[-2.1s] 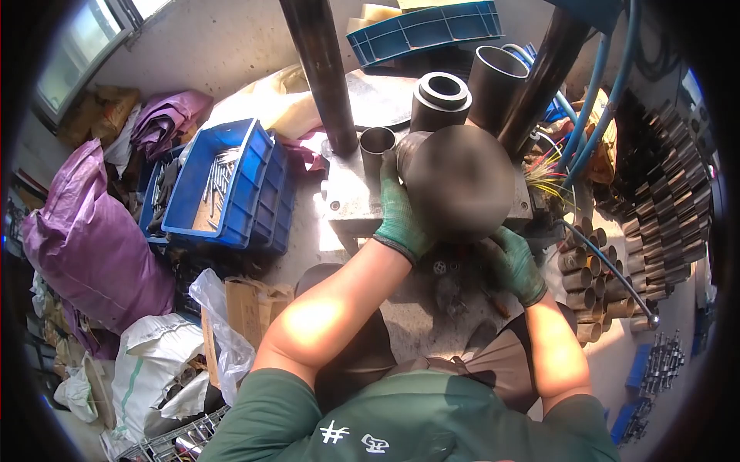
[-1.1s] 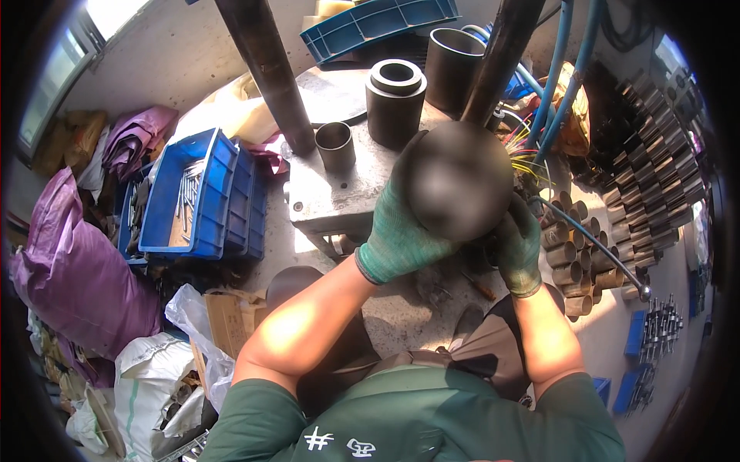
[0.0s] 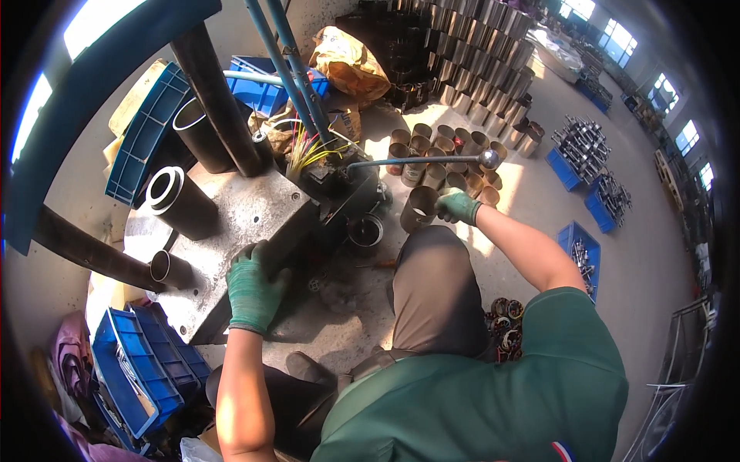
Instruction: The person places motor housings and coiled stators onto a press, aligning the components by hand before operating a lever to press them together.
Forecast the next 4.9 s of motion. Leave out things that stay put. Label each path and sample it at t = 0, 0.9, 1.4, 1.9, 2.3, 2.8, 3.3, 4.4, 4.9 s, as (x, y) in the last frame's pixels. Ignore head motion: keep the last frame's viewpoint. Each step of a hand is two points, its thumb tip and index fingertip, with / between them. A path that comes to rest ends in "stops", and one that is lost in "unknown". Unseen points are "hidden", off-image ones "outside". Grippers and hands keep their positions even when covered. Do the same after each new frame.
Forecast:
empty steel motor housing: (420, 208) (492, 179) (483, 176) hidden hidden hidden hidden hidden hidden
wide thick-walled dark steel sleeve: (185, 208) (185, 208) (185, 208) (185, 208) (185, 217) (191, 212) (256, 202) (225, 223) (210, 234)
narrow thick-walled steel tube: (163, 188) (163, 188) (163, 188) (163, 188) (155, 200) (189, 191) hidden (278, 198) (306, 176)
copper-wound stator ring: hidden hidden hidden hidden hidden hidden (171, 242) (173, 315) (173, 315)
left hand: (283, 273)/(264, 243) (272, 290)/(262, 257) (267, 297)/(252, 263) (251, 248)/(238, 229) (203, 237)/(192, 235) (189, 236)/(184, 233) (201, 233)/(182, 222) (249, 227)/(230, 201) (257, 220)/(236, 194)
right hand: (435, 206)/(437, 209) (494, 183)/(493, 186) (462, 198)/(462, 202) (362, 199)/(353, 187) (164, 207)/(150, 186) (190, 214)/(179, 165) (263, 181)/(260, 157) (270, 177)/(263, 171) (327, 148)/(322, 136)

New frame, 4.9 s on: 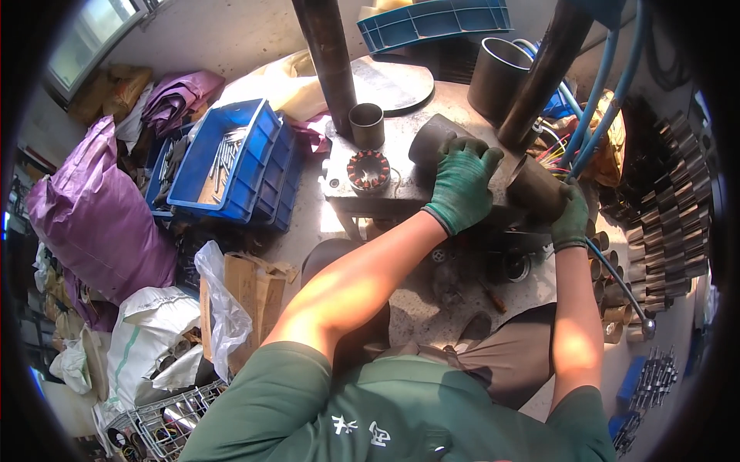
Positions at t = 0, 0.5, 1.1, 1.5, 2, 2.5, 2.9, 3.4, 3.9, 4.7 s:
wide thick-walled dark steel sleeve: (443, 147) (448, 133) (436, 108) stops
narrow thick-walled steel tube: (536, 188) (517, 166) (513, 151) stops
copper-wound stator ring: (369, 171) (369, 171) (369, 171) (367, 170) (443, 168) (470, 182) (472, 190) (474, 180) (466, 197) (486, 195)
left hand: (488, 179)/(497, 146) (430, 128)/(412, 94) (387, 133)/(383, 120) (377, 189)/(382, 166) (413, 163)/(427, 141) (446, 181)/(461, 166) (442, 181)/(460, 169) (459, 194)/(465, 146) (465, 187)/(466, 170) (479, 227)/(488, 202)
right hand: (563, 186)/(563, 172) (530, 170)/(539, 135) (533, 164)/(542, 141) (559, 162)/(556, 152) (492, 196)/(486, 175) (505, 200)/(492, 181) (501, 207)/(482, 184) (501, 210)/(495, 182) (493, 211)/(474, 193) (508, 202)/(492, 195)

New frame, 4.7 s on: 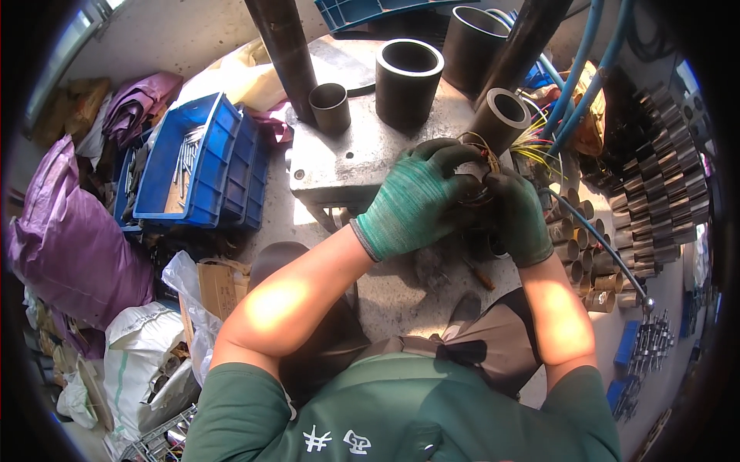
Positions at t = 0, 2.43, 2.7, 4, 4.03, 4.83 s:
shiny motor housing with wired stator: hidden hidden hidden outside outside (41, 283)
left hand: (466, 210)/(475, 183) (202, 172)/(214, 167) (174, 303)/(183, 296) outside outside unknown
right hand: (497, 181)/(478, 175) (552, 267)/(552, 266) (499, 203)/(496, 201) (390, 254)/(385, 235) (392, 254)/(386, 234) (402, 265)/(397, 202)

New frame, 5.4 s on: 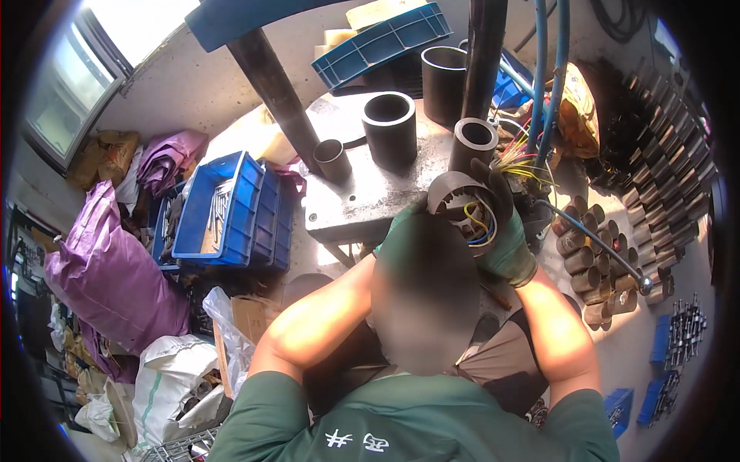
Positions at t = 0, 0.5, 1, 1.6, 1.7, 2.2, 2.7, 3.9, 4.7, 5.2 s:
shiny motor housing with wired stator: (462, 213) (468, 235) (462, 246) (452, 253) (451, 253) (442, 255) (437, 233) (409, 82) (384, 82) (382, 88)
left hand: (435, 195)/(460, 193) (428, 210)/(433, 183) (447, 238)/(454, 214) (431, 208)/(438, 208) (429, 213)/(436, 210) (399, 190)/(420, 204) (376, 180)/(401, 191) (450, 173)/(451, 176) (461, 223)/(464, 215) (459, 196)/(449, 160)
right hand: (446, 234)/(489, 169) (456, 275)/(477, 204) (449, 283)/(461, 216) (432, 279)/(445, 219) (432, 282)/(443, 220) (434, 294)/(440, 221) (455, 266)/(456, 192) (401, 64)/(417, 29) (425, 89)/(422, 47) (619, 270)/(623, 248)

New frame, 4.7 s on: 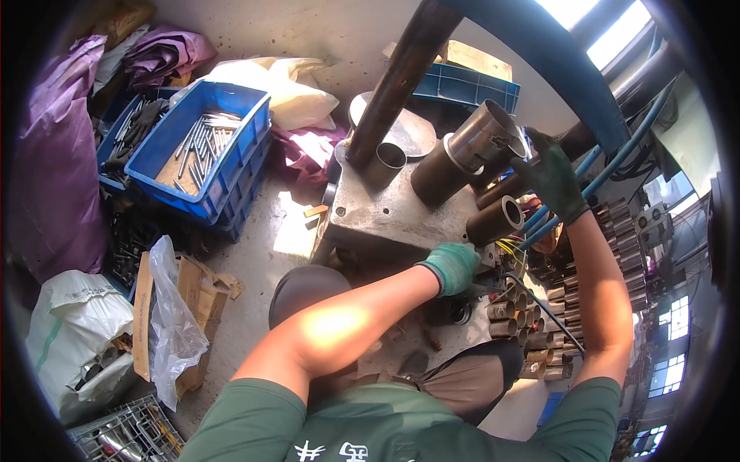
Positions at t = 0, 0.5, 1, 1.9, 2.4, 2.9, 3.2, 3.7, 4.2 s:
narrow thick-walled steel tube: (495, 221) (495, 221) (497, 216) (536, 136) (519, 84) (501, 98) stops
small thin-walled steel tube: (384, 165) (384, 165) (384, 165) (384, 165) (384, 165) (384, 165) (385, 159) (518, 109) (524, 62)
press lever with ball knob: (553, 316) (552, 314) (570, 284) (577, 282) (568, 286) (567, 305) (562, 307) (553, 311) (538, 316)
left hand: (469, 274)/(469, 268) (472, 252)/(478, 220) (506, 232)/(485, 183) (527, 155)/(517, 101) (525, 88)/(511, 65) (499, 108)/(475, 77) (392, 171)/(375, 146) (479, 109)/(481, 78) (517, 84)/(490, 55)
right hand: (514, 166)/(525, 132) (568, 343)/(572, 330) (602, 258)/(610, 253) (602, 245)/(603, 247) (600, 253)/(600, 253) (584, 308)/(585, 303) (580, 324)/(580, 312) (551, 348)/(552, 331) (534, 369)/(535, 360)

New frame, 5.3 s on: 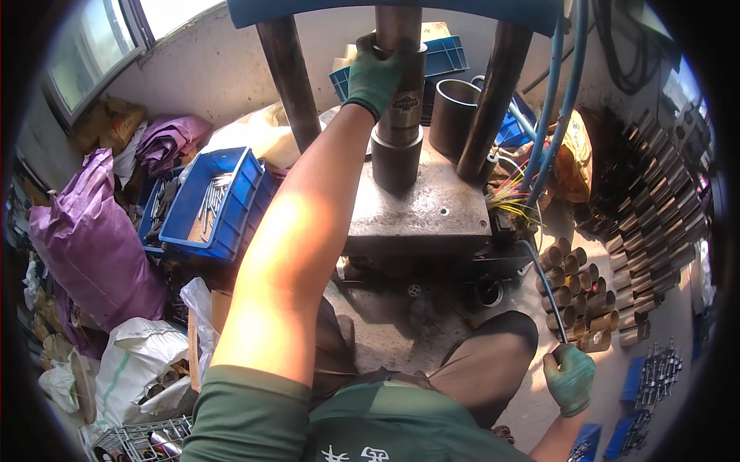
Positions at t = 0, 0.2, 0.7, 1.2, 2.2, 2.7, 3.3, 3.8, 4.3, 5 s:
narrow thick-walled steel tube: (406, 72) (406, 71) (407, 75) (409, 80) (413, 95) (410, 94) hidden hidden hidden hidden
small thin-walled steel tube: (398, 29) (395, 31) (394, 41) (393, 51) (394, 72) (384, 71) (393, 74) (393, 77) stops
press lever with ball knob: (548, 293) (548, 293) (549, 292) (548, 290) (552, 287) (570, 227) (554, 285) stops
left hand: (414, 44)/(377, 41) (415, 48)/(376, 43) (418, 56)/(378, 50) (416, 67)/(380, 59) (418, 81)/(385, 71) stops
right hand: (551, 357)/(555, 362) (551, 357)/(556, 361) (552, 357)/(557, 359) (554, 357)/(558, 358) (565, 346)/(566, 348) (617, 173)/(622, 152) (557, 352)/(559, 347) (562, 346)/(563, 339) (566, 341)/(563, 330) (564, 343)/(561, 330)

